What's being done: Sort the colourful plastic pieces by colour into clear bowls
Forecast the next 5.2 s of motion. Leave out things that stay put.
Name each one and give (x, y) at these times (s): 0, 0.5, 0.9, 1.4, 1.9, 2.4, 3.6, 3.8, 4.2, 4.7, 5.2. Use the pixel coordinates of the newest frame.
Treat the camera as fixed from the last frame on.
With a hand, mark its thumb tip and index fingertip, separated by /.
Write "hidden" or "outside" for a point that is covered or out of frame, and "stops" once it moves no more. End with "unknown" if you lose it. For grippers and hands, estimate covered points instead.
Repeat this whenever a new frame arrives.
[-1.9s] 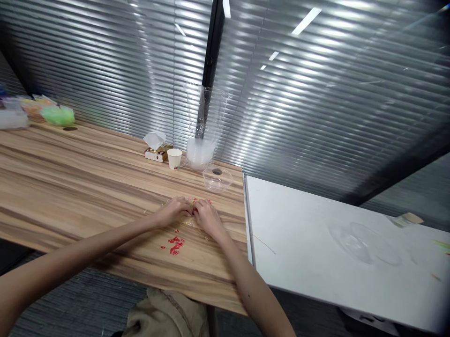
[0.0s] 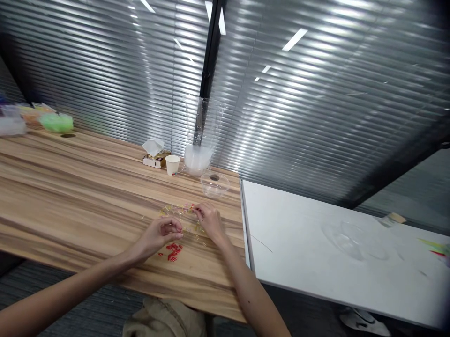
left hand: (185, 236)/(179, 233) (181, 239)/(177, 241) (179, 244)/(176, 245) (176, 245)/(175, 247) (176, 245)/(176, 247) (174, 244)/(175, 246) (175, 251)/(175, 257) stops
right hand: (197, 210)/(193, 211) (195, 213)/(191, 213) (194, 213)/(192, 214) (193, 216)/(189, 216) (193, 217)/(188, 217) (193, 218)/(188, 218) (191, 222)/(186, 224) stops

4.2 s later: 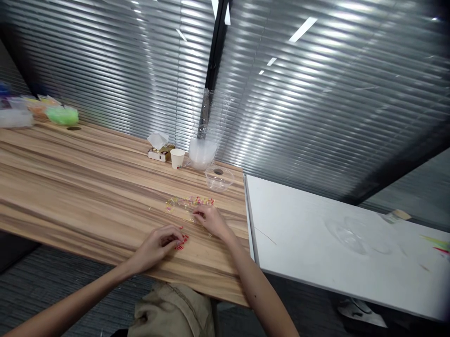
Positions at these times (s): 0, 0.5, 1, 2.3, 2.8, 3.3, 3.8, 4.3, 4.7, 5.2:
left hand: (181, 241)/(182, 246) (181, 242)/(182, 246) (180, 241)/(181, 245) (181, 240)/(181, 245) (182, 242)/(182, 247) (182, 240)/(182, 244) (180, 237)/(180, 242) (178, 237)/(178, 239) (178, 234)/(175, 236) (176, 233)/(175, 235)
right hand: (196, 215)/(190, 216) (196, 215)/(191, 216) (197, 215)/(192, 216) (197, 215)/(191, 216) (196, 216)/(191, 216) (197, 216)/(190, 216) (197, 212)/(192, 211) (201, 206)/(197, 205) (201, 205)/(199, 205) (197, 208)/(194, 209)

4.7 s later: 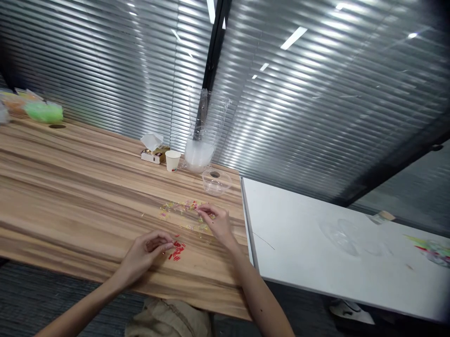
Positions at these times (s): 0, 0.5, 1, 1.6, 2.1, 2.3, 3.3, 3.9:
left hand: (174, 243)/(171, 245) (172, 242)/(170, 244) (167, 239)/(166, 237) (162, 242)/(161, 224) (165, 243)/(163, 226) (168, 247)/(169, 230) (172, 243)/(181, 230) (190, 213)/(197, 201)
right hand: (199, 210)/(196, 211) (195, 213)/(191, 214) (192, 217)/(189, 216) (183, 230)/(176, 233) (179, 236)/(176, 236) (179, 241)/(175, 239) (179, 235)/(172, 234) (208, 206)/(206, 200)

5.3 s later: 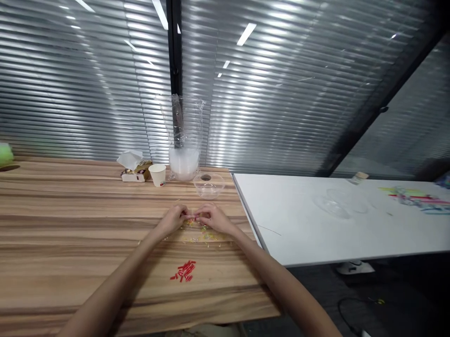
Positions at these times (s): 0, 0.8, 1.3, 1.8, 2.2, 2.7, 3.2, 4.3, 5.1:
left hand: (189, 216)/(189, 219) (184, 221)/(193, 223) (187, 220)/(192, 222) (188, 219)/(194, 221) (187, 222)/(192, 225) (184, 217)/(190, 219) (185, 220)/(190, 223) (187, 211)/(186, 215) (188, 207)/(184, 211)

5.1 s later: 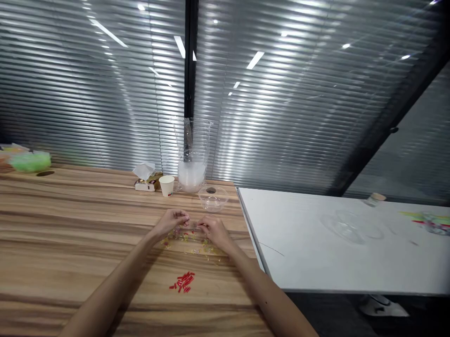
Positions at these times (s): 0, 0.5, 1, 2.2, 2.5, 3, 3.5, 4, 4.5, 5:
left hand: (192, 217)/(188, 221) (195, 218)/(194, 221) (161, 274)/(161, 278) (170, 245)/(178, 240) (185, 223)/(189, 226) (189, 230)/(191, 235) (183, 234)/(189, 237) (183, 229)/(186, 233) (177, 254)/(180, 256) (168, 270)/(168, 270)
right hand: (202, 225)/(196, 228) (198, 228)/(193, 231) (195, 232)/(192, 236) (207, 275)/(200, 276) (204, 268)/(198, 267) (194, 230)/(194, 233) (198, 231)/(194, 233) (197, 226)/(194, 229) (198, 226)/(193, 230) (189, 232)/(184, 236)

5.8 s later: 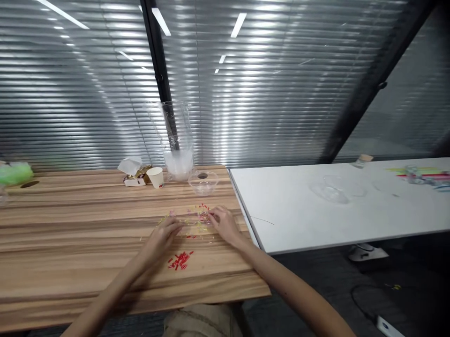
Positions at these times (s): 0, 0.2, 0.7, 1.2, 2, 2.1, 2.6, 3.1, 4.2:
left hand: (180, 228)/(186, 229) (190, 224)/(191, 229) (196, 235)/(196, 240) (195, 237)/(196, 241) (190, 238)/(192, 243) (194, 219)/(197, 224) (198, 205)/(200, 207) stops
right hand: (209, 215)/(206, 216) (212, 207)/(209, 208) (212, 207)/(208, 207) (212, 204)/(207, 204) (208, 205)/(205, 205) (207, 207)/(205, 207) (209, 203)/(205, 208) (209, 204)/(206, 208) (216, 201)/(212, 208)

